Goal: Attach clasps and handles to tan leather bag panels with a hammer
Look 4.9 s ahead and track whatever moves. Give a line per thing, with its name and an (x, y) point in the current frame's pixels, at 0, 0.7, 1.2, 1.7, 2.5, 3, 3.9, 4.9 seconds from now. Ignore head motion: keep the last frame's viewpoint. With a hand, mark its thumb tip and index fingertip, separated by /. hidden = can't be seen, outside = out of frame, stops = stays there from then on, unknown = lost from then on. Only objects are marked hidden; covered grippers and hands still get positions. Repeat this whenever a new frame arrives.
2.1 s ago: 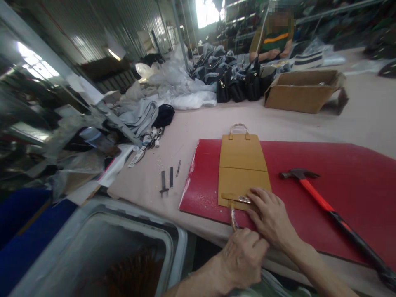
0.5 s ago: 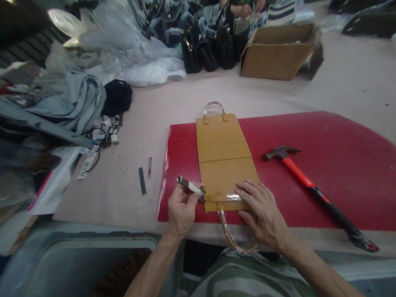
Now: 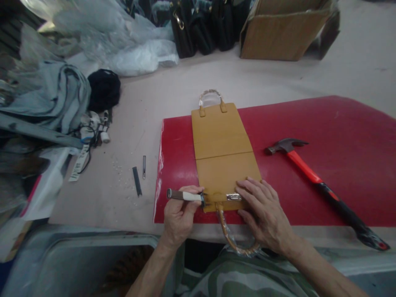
red and black claw hammer: (319, 182) (319, 182) (319, 182) (319, 182) (319, 182) (319, 182) (313, 196) (314, 263)
T-shaped metal punch with white band: (187, 196) (195, 191) (194, 194) (197, 199) (204, 204) (207, 204) (209, 202) hidden
left hand: (198, 199)/(199, 192) (202, 194)/(206, 190) (203, 197)/(206, 195) (206, 199)/(209, 198) (208, 201)/(213, 200) (209, 200)/(214, 198) (210, 202)/(216, 199) (211, 201)/(218, 199)
right hand: (242, 208)/(236, 190) (242, 208)/(236, 190) (241, 208)/(236, 191) (241, 208)/(236, 191) (242, 208)/(237, 191) (243, 208)/(237, 192) (305, 198)/(316, 202) (316, 293)/(306, 270)

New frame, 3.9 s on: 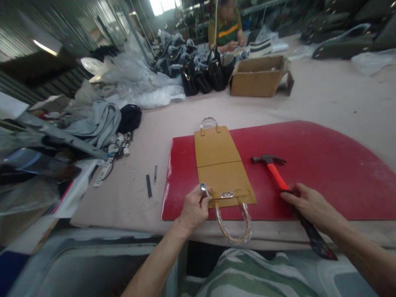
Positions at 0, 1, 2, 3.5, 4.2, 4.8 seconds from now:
red and black claw hammer: (286, 192) (265, 214) (298, 187) stops
T-shaped metal punch with white band: (205, 191) hidden (195, 189) (218, 173) (223, 175) (228, 183)
tan leather strap with silver clasp: (226, 196) hidden (228, 195) (236, 183) (238, 188) (240, 196)
left hand: (207, 197)/(211, 194) (208, 197)/(213, 195) (202, 194)/(205, 192) (227, 182)/(227, 181) (231, 184)/(232, 182) (232, 191)/(235, 188)
right hand: (280, 193)/(288, 197) (260, 222)/(263, 221) (253, 199)/(249, 190) (239, 196)/(236, 199) (242, 204)/(240, 204) (241, 206)/(240, 208)

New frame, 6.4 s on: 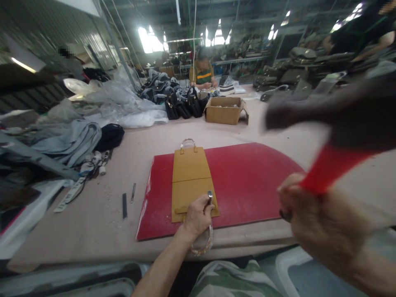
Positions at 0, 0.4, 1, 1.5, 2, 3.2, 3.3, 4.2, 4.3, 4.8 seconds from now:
red and black claw hammer: (316, 181) (261, 198) (251, 193) stops
T-shaped metal punch with white band: (210, 198) (210, 198) (177, 183) (142, 194) (139, 201) stops
flat dark metal chisel: (124, 205) (124, 205) (124, 205) (124, 205) (124, 205) (124, 205) (124, 205) (120, 199) (124, 197) (177, 197)
tan leather strap with silver clasp: (184, 210) (184, 210) (184, 210) (184, 210) (189, 204) hidden hidden hidden hidden hidden
left hand: (210, 206)/(213, 205) (210, 206)/(213, 206) (185, 185)/(186, 188) (146, 197)/(141, 205) (178, 214)/(183, 214) (177, 217)/(184, 210) (166, 212)/(173, 206) (127, 203)/(125, 206) (132, 200)/(129, 202) (182, 199)/(180, 195)
right hand: (275, 194)/(278, 203) (256, 196)/(260, 204) (212, 211)/(208, 203) (210, 207)/(207, 207) (209, 210)/(205, 210) (212, 204)/(205, 200) stops

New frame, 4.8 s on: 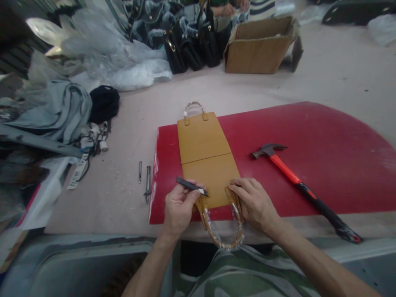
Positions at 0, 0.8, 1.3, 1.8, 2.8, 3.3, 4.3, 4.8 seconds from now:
red and black claw hammer: (299, 182) (299, 182) (299, 182) (299, 182) (299, 182) (299, 182) (317, 200) outside
flat dark metal chisel: (191, 186) (199, 194) (201, 196) (205, 193) (212, 191) (210, 190) (215, 188) (216, 187)
left hand: (198, 189)/(195, 183) (204, 196)/(206, 191) (206, 198)/(208, 192) (211, 195)/(213, 190) (215, 193)/(220, 191) stops
right hand: (237, 193)/(229, 190) (237, 192)/(229, 189) (237, 194)/(229, 189) (236, 194)/(229, 190) (236, 194)/(229, 190) (268, 187)/(260, 182) (302, 189)/(306, 207) (367, 253)/(369, 268)

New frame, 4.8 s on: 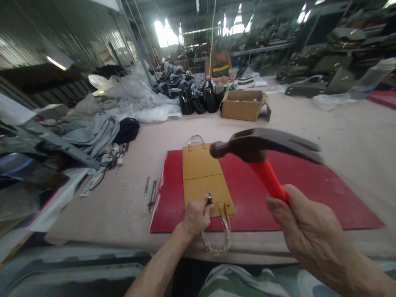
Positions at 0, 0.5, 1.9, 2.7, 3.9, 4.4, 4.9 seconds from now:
red and black claw hammer: (286, 202) (263, 219) (254, 202) (254, 202) (254, 202) (254, 202) (255, 206)
flat dark metal chisel: (209, 199) (210, 203) (191, 200) (195, 204) (198, 203) (200, 202) (202, 202)
left hand: (209, 206)/(212, 203) (209, 206)/(212, 204) (195, 201)/(197, 199) (199, 204)/(202, 202) (202, 204)/(205, 202) stops
right hand: (265, 203)/(273, 215) (261, 217)/(264, 225) (215, 212)/(212, 196) (214, 212)/(212, 196) (214, 212)/(212, 196) (230, 205)/(228, 194) (255, 211)/(259, 211)

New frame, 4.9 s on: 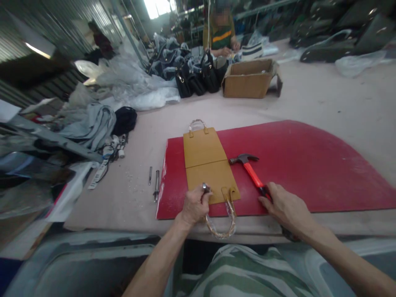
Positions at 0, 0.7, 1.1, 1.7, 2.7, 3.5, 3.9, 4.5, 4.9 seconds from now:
red and black claw hammer: (263, 190) (269, 184) (256, 190) (267, 181) stops
flat dark metal chisel: (206, 189) (206, 188) (207, 188) (206, 188) (207, 186) (137, 172) (139, 173) (141, 175) (144, 176)
thin silver hole punch: (150, 175) (150, 175) (150, 175) (150, 175) (150, 175) (150, 175) (155, 169) (169, 171) (182, 173)
left hand: (208, 192)/(211, 190) (209, 192)/(212, 191) (209, 192)/(212, 191) (209, 192)/(211, 191) (210, 191)/(212, 190) (143, 175)/(140, 176) (157, 169)/(155, 174) unknown
right hand: (262, 195)/(268, 194) (254, 182)/(262, 192) (259, 195)/(263, 206) (260, 174)/(266, 186) (240, 175)/(242, 169) (220, 194)/(216, 181) stops

